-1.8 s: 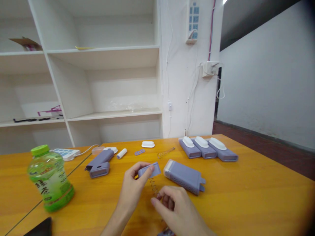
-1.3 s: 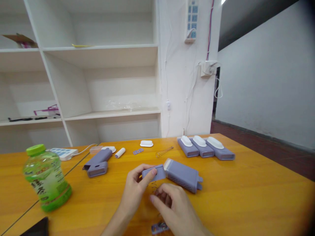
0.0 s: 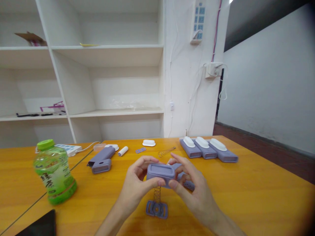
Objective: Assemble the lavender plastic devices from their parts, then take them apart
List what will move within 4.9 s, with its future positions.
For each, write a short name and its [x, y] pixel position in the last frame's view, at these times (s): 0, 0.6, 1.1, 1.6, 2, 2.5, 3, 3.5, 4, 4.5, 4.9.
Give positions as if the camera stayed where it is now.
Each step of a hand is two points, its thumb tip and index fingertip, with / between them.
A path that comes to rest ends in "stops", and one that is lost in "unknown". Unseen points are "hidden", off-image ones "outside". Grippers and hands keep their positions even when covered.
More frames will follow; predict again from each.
lavender end cap: [161, 174] [180, 156] [174, 164] [193, 162] [205, 161] [195, 167] [194, 167] [183, 176] [180, 178] [175, 185] [175, 185]
metal coil spring: [157, 195] [172, 174] [158, 162] [176, 157] [187, 155] [178, 170] [178, 169] [175, 176] hidden hidden hidden
small lavender slotted plate: [157, 210] [169, 198] [141, 162] [161, 157] [173, 154] [166, 178] hidden hidden hidden hidden hidden
lavender ribbed device body with white tip: [183, 177] [183, 177] [183, 177] [192, 176] [160, 173] [153, 175] [155, 175] [157, 176] [159, 179] [142, 191] [142, 192]
left hand: [165, 180]/[158, 164] [169, 186]/[162, 165] [153, 164]/[154, 160] [182, 206]/[183, 174] [162, 175]/[153, 170] [158, 184]/[153, 164] unknown
right hand: [171, 180]/[171, 158] [188, 155]/[184, 157] [176, 166]/[181, 153] unknown

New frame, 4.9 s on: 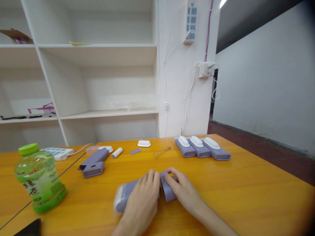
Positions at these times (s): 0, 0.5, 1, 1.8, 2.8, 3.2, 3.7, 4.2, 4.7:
lavender end cap: [168, 186] [168, 187] [166, 187] [164, 189] [162, 191] [163, 191] [164, 190] [161, 190] [158, 180]
lavender ribbed device body with white tip: [132, 195] [137, 194] [144, 197] [141, 218] [142, 220] [150, 222] [154, 222] [155, 223] [153, 217]
left hand: [149, 194]/[160, 181] [161, 202]/[156, 182] [166, 219]/[150, 181] [158, 192]/[152, 179] [160, 192]/[150, 178] [163, 195]/[151, 173] [168, 200]/[150, 165] [168, 200]/[153, 168] [162, 183]/[160, 173]
right hand: [164, 173]/[162, 178] [164, 175]/[164, 181] [163, 177]/[159, 173] [161, 179]/[156, 177] [158, 182]/[152, 190] [161, 176]/[156, 188] [163, 173]/[159, 187] [162, 176]/[163, 191] [162, 183]/[163, 163]

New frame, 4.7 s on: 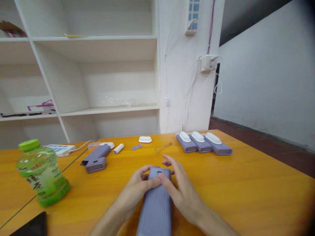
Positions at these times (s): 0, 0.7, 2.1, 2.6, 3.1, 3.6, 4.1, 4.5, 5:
lavender end cap: [160, 174] [150, 166] [162, 164] [169, 167] [182, 176] [186, 165] [177, 155] [175, 147] [177, 147]
lavender ribbed device body with white tip: [156, 210] [155, 195] [154, 189] [156, 180] [161, 173] [179, 154] [174, 145] [172, 140] [173, 140]
metal coil spring: [163, 147] [163, 147] [163, 147] [163, 147] [163, 147] [153, 144] [148, 151] [147, 156] [152, 166]
left hand: [164, 177]/[162, 168] [147, 164]/[151, 163] [144, 161]/[147, 161] [138, 157]/[141, 161] [148, 151]/[147, 152] [153, 149]/[154, 148] [147, 158]/[148, 159] [146, 163]/[148, 158] [143, 156]/[145, 152]
right hand: [164, 177]/[165, 158] outside/[154, 167] [170, 199]/[150, 179] [162, 197]/[165, 176] [185, 189]/[175, 167] [186, 164]/[189, 156] [181, 162]/[176, 148] [176, 152]/[173, 140] [161, 164]/[156, 162]

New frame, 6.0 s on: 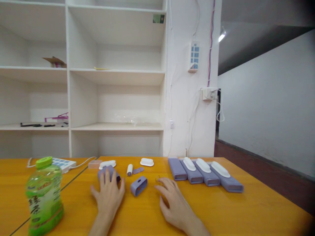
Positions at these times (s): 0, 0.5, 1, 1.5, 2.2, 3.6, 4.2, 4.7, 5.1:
metal coil spring: [160, 182] [165, 181] [172, 180] [167, 203] [175, 232] [175, 232] [175, 232] [175, 232] hidden
lavender end cap: [139, 186] [139, 186] [139, 186] [139, 186] [139, 186] [154, 181] [153, 177] stops
lavender ribbed device body with vent holes: [108, 177] [127, 186] [110, 190] [110, 190] [110, 190] [121, 198] [116, 204] [119, 195] [146, 201]
white rounded plastic insert: [130, 170] [130, 170] [130, 170] [130, 170] [130, 170] [130, 170] [130, 170] [125, 179] [147, 188]
small lavender slotted plate: [138, 170] [138, 170] [138, 170] [141, 182] [148, 208] [145, 214] [145, 214] [145, 214] hidden
left hand: [123, 178]/[119, 169] [142, 185]/[139, 179] [137, 177]/[139, 173] [144, 182]/[148, 176] [148, 209]/[148, 208] [128, 204]/[118, 189] [123, 205]/[115, 189] [123, 199]/[116, 184] [145, 207]/[140, 183]
right hand: [165, 200]/[154, 188] [168, 191]/[162, 178] [172, 184]/[169, 170] [162, 186]/[166, 188] [164, 188]/[164, 182] [158, 194]/[151, 194] [137, 183]/[132, 179] [136, 181]/[132, 180] [156, 193]/[154, 186]

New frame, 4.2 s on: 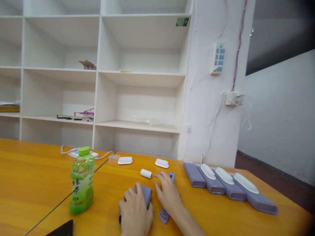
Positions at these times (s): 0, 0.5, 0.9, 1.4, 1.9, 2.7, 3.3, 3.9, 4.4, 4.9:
lavender ribbed device body with vent holes: [140, 199] [142, 191] [169, 202] [168, 204] [169, 205] [166, 217] [174, 232] [174, 217] [181, 221] [180, 220]
white rounded plastic insert: [146, 174] [153, 177] [180, 189] [177, 192] [175, 192] [176, 211] [179, 207] [180, 197] [183, 200] [184, 200]
left hand: [146, 201]/[138, 184] [146, 195]/[139, 180] [168, 207]/[162, 183] [169, 206]/[162, 183] [170, 207]/[164, 183] [182, 233]/[172, 197] outside/[178, 197] [173, 223]/[161, 189] [181, 228]/[180, 207] [183, 228]/[182, 216]
right hand: [158, 182]/[153, 178] [156, 180]/[152, 178] [183, 196]/[179, 189] [181, 201]/[177, 189] [179, 203]/[176, 191] [181, 209]/[172, 198] [184, 209]/[174, 202] [189, 196]/[181, 194] [190, 198]/[179, 192] [191, 199]/[182, 197]

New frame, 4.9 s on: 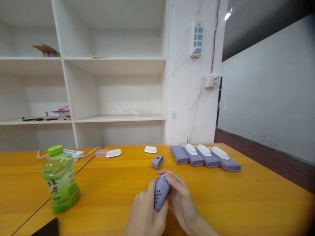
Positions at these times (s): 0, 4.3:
lavender ribbed device body with vent holes: [161, 193] [130, 212]
white rounded plastic insert: [164, 176] [142, 184]
left hand: [163, 198]/[163, 190] [126, 228]/[112, 211]
right hand: [168, 174]/[161, 174] [152, 202]/[156, 217]

